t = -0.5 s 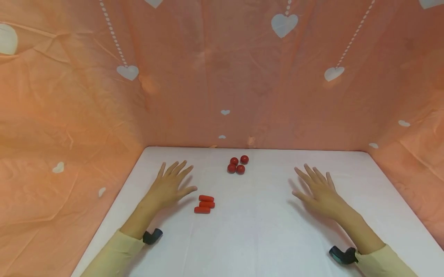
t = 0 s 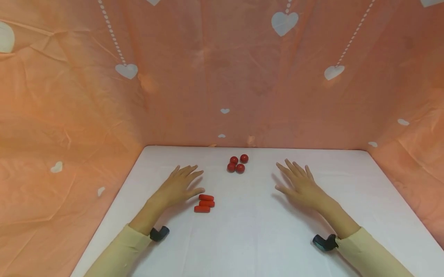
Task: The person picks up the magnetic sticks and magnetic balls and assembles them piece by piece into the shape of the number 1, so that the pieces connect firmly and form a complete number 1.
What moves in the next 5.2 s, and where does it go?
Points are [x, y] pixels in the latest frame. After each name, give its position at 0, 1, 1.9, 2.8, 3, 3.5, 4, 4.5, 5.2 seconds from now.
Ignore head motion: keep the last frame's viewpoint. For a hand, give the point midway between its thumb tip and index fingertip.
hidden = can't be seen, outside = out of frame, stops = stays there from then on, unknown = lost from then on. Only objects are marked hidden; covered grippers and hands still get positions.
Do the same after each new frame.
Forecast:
red magnetic stick: [206, 198] [206, 198] [210, 198] [217, 195] [220, 193] [227, 192] [232, 189] [237, 187] [243, 187]
red magnetic ball: [240, 168] [240, 168] [240, 168] [240, 168] [240, 168] [241, 168] [246, 166] [253, 165] [259, 170]
left hand: [200, 182] [207, 193] [205, 199] [214, 197] [217, 196] [225, 194] [229, 192] [233, 190] [240, 191]
right hand: [275, 176] [253, 172] [244, 170] [239, 169] [238, 168] [239, 168] [244, 168] [250, 167] [256, 172]

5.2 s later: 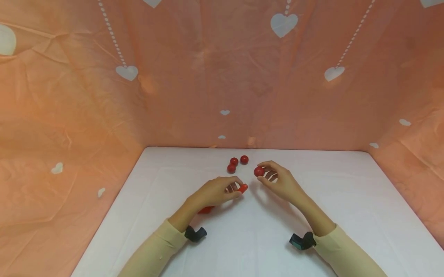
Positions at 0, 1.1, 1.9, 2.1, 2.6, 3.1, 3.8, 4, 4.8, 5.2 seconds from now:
red magnetic stick: [242, 189] [247, 189] [248, 190] [247, 189] [247, 193] stops
red magnetic ball: [259, 172] [258, 176] [255, 180] [254, 180] [253, 182] stops
left hand: [240, 193] [245, 193] [246, 193] [245, 192] [244, 193] [236, 186] [225, 170] [225, 168] [228, 169] [228, 169]
right hand: [256, 174] [254, 178] [251, 181] stops

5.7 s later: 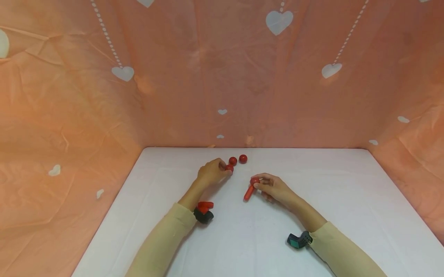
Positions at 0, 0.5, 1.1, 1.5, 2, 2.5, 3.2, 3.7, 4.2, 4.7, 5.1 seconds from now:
red magnetic ball: [229, 168] [230, 174] [235, 182] [236, 188] [237, 193] [238, 196] stops
left hand: [226, 170] [228, 176] [232, 184] [233, 190] [235, 195] [235, 198] stops

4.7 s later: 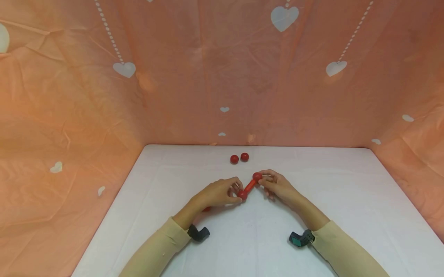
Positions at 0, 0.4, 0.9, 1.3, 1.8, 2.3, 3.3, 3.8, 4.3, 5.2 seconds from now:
red magnetic stick: [250, 186] [250, 185] [247, 183] [247, 182] [247, 182] [249, 182] [252, 182] [254, 180] stops
red magnetic ball: [257, 177] [257, 176] [254, 176] [252, 174] [254, 173] [256, 174] [259, 173] [261, 171] [265, 170] [265, 170]
red magnetic ball: [242, 195] [242, 193] [241, 191] [240, 189] [241, 188] [243, 188] [246, 187] [248, 185] [251, 182] [251, 182]
left hand: [240, 197] [240, 196] [239, 193] [238, 190] [238, 189] [239, 189] [238, 188] [229, 186] [217, 189] [207, 201]
right hand: [255, 179] [255, 178] [256, 175] [252, 180] [247, 185] [245, 187] [244, 187] [247, 184] stops

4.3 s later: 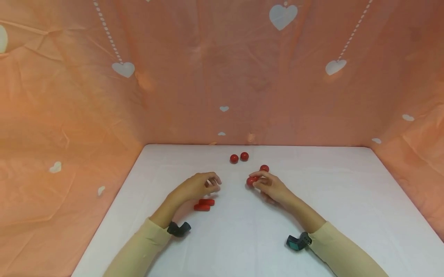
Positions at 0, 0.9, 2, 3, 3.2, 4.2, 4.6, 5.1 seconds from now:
red magnetic stick: [207, 202] [207, 202] [209, 202] [210, 196] [211, 195] [225, 192] [230, 191] [237, 191]
left hand: [217, 189] [206, 201] [203, 201] [207, 198] [208, 197] [223, 194] [228, 193] [235, 192]

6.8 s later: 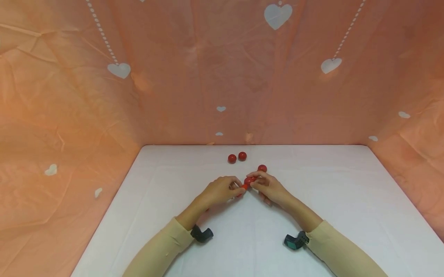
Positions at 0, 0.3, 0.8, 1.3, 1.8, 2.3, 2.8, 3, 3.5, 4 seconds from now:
left hand: [241, 191] [241, 190] [239, 189] [233, 182] [227, 169] [225, 161] [228, 159] stops

